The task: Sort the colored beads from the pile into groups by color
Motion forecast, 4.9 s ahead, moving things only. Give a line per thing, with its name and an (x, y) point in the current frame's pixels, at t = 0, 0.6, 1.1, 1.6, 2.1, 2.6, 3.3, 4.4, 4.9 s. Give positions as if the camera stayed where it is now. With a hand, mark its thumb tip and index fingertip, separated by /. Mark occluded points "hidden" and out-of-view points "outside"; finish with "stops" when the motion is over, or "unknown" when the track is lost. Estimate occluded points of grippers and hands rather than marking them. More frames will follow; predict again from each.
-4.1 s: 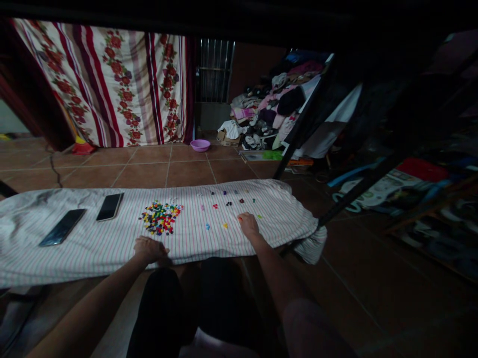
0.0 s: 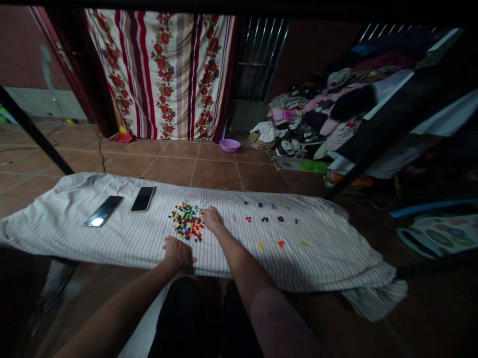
light green bead: hidden hidden hidden hidden (206, 212) (234, 214) (299, 238) (303, 244) (302, 242)
left hand: (195, 259)/(181, 244) (195, 259)/(180, 246) (195, 259)/(180, 246) (197, 259)/(182, 248) (197, 259)/(184, 251) (200, 262)/(186, 257) unknown
right hand: (204, 214)/(200, 214) (203, 216)/(200, 215) (203, 216)/(200, 214) (203, 215)/(200, 214) (210, 214)/(206, 212) (236, 219)/(232, 216) (298, 240)/(294, 237) (304, 248)/(298, 243) (307, 249)/(298, 240)

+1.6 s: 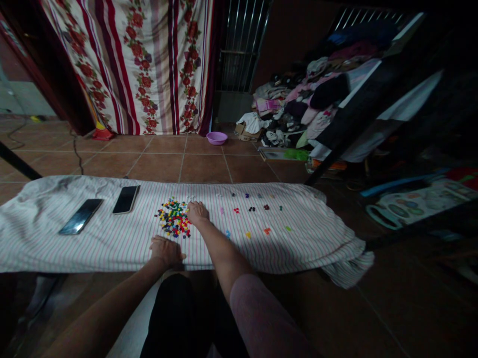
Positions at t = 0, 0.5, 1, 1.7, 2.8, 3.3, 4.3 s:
light green bead: hidden (194, 207) (222, 207) (283, 224) (287, 229) (286, 227) hidden
right hand: (190, 211)/(187, 210) (198, 209)/(194, 208) (224, 211)/(220, 209) (282, 226)/(279, 223) (288, 232)/(282, 228) (291, 233)/(282, 225) (227, 209)/(223, 209)

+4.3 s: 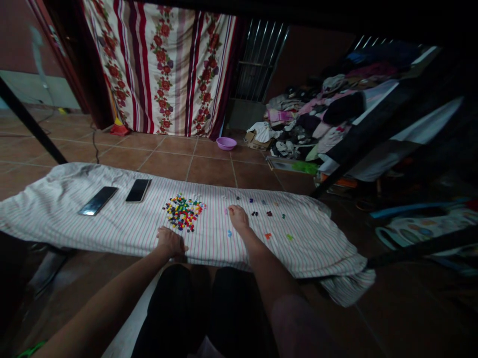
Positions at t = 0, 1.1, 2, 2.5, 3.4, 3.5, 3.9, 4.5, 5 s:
dark green bead: hidden hidden hidden (195, 205) (230, 211) (237, 212) (267, 219) (285, 219) (285, 217)
left hand: (188, 248)/(177, 242) (187, 248)/(174, 233) (187, 247)/(173, 234) (186, 247)/(172, 234) (165, 227)/(164, 225) (164, 228)/(165, 224) (164, 223)/(163, 220) stops
right hand: (231, 210)/(227, 210) (197, 203)/(196, 204) (197, 203)/(195, 203) (199, 207)/(196, 206) (233, 215)/(227, 213) (240, 216)/(233, 214) (267, 223)/(262, 219) (288, 224)/(284, 220) (290, 221)/(286, 220)

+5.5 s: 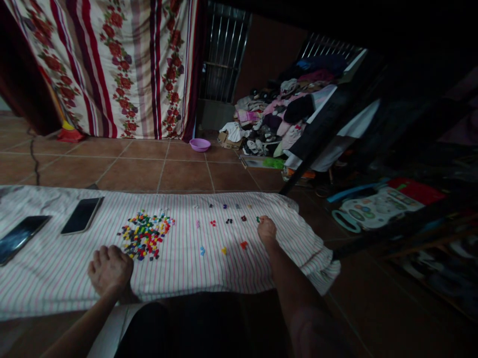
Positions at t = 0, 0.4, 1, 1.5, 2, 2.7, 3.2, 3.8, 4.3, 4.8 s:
pile of mixed colored beads: (146, 236) (146, 236) (149, 233) (152, 236) (155, 241) (151, 236) (152, 233) (151, 229) (148, 229) (155, 234)
left hand: (120, 252)/(119, 253) (119, 253)/(113, 246) (142, 241)/(132, 228) (147, 217)/(148, 208) (167, 224)/(172, 214) (156, 249)/(157, 231) (153, 237)/(153, 223) (160, 234)/(163, 222) (149, 245)/(146, 229) (146, 226)/(146, 215)
right hand: (264, 225)/(259, 219) (226, 213)/(221, 209) (161, 227)/(159, 220) (159, 226)/(157, 220) (170, 219)/(169, 215) (163, 230)/(161, 224) (160, 237)/(158, 227) (167, 227)/(164, 218) (152, 242)/(148, 231) (160, 230)/(158, 222)

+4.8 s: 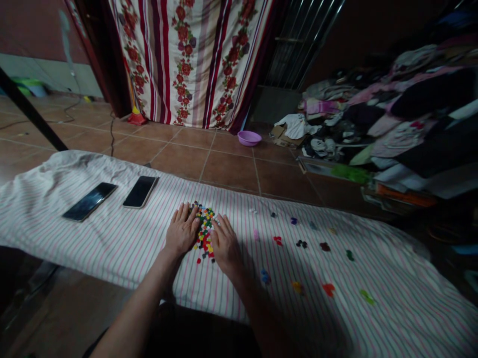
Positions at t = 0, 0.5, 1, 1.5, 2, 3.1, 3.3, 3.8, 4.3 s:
pile of mixed colored beads: (204, 233) (208, 241) (212, 238) (210, 239) (206, 245) (207, 238) (208, 239) (203, 243) (205, 239)
left hand: (196, 222)/(196, 208) (211, 218)/(213, 210) (206, 239)/(208, 220) (205, 242)/(201, 214) (203, 216)/(204, 206) (196, 249)/(201, 222) (201, 241)/(204, 226) (194, 228)/(200, 223) (187, 222)/(193, 212)
right hand: (212, 232)/(209, 221) (217, 226)/(213, 216) (225, 219)/(221, 211) (210, 216)/(203, 211) (209, 236)/(204, 224) (213, 243)/(211, 224) (210, 236)/(206, 222) (208, 231)/(197, 221) (226, 222)/(218, 212)

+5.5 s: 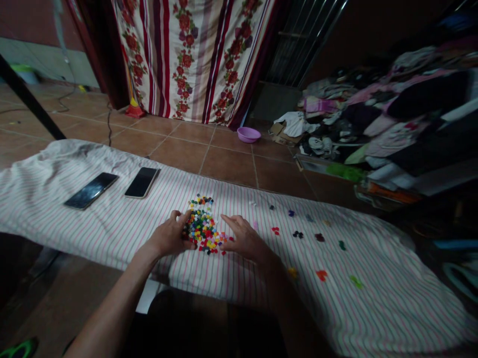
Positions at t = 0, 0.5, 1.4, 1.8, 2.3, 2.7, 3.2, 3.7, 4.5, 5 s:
pile of mixed colored beads: (204, 228) (205, 225) (203, 223) (202, 215) (201, 215) (202, 216) (201, 218) (201, 216) (207, 224) (210, 224)
left hand: (193, 245)/(190, 212) (199, 235)/(199, 212) (198, 257)/(195, 230) (201, 244)/(204, 222) (197, 215)/(197, 212) (199, 225)/(204, 217) (198, 249)/(200, 230) (203, 237)/(196, 218) (207, 206)/(206, 197) (213, 219)/(215, 209)
right hand: (220, 247)/(220, 218) (212, 234)/(210, 217) (226, 247)/(222, 230) (209, 238)/(203, 225) (212, 220)/(201, 211) (212, 223)/(201, 212) (223, 233)/(209, 220) (216, 236)/(202, 222) (222, 229)/(213, 212) (225, 228)/(217, 209)

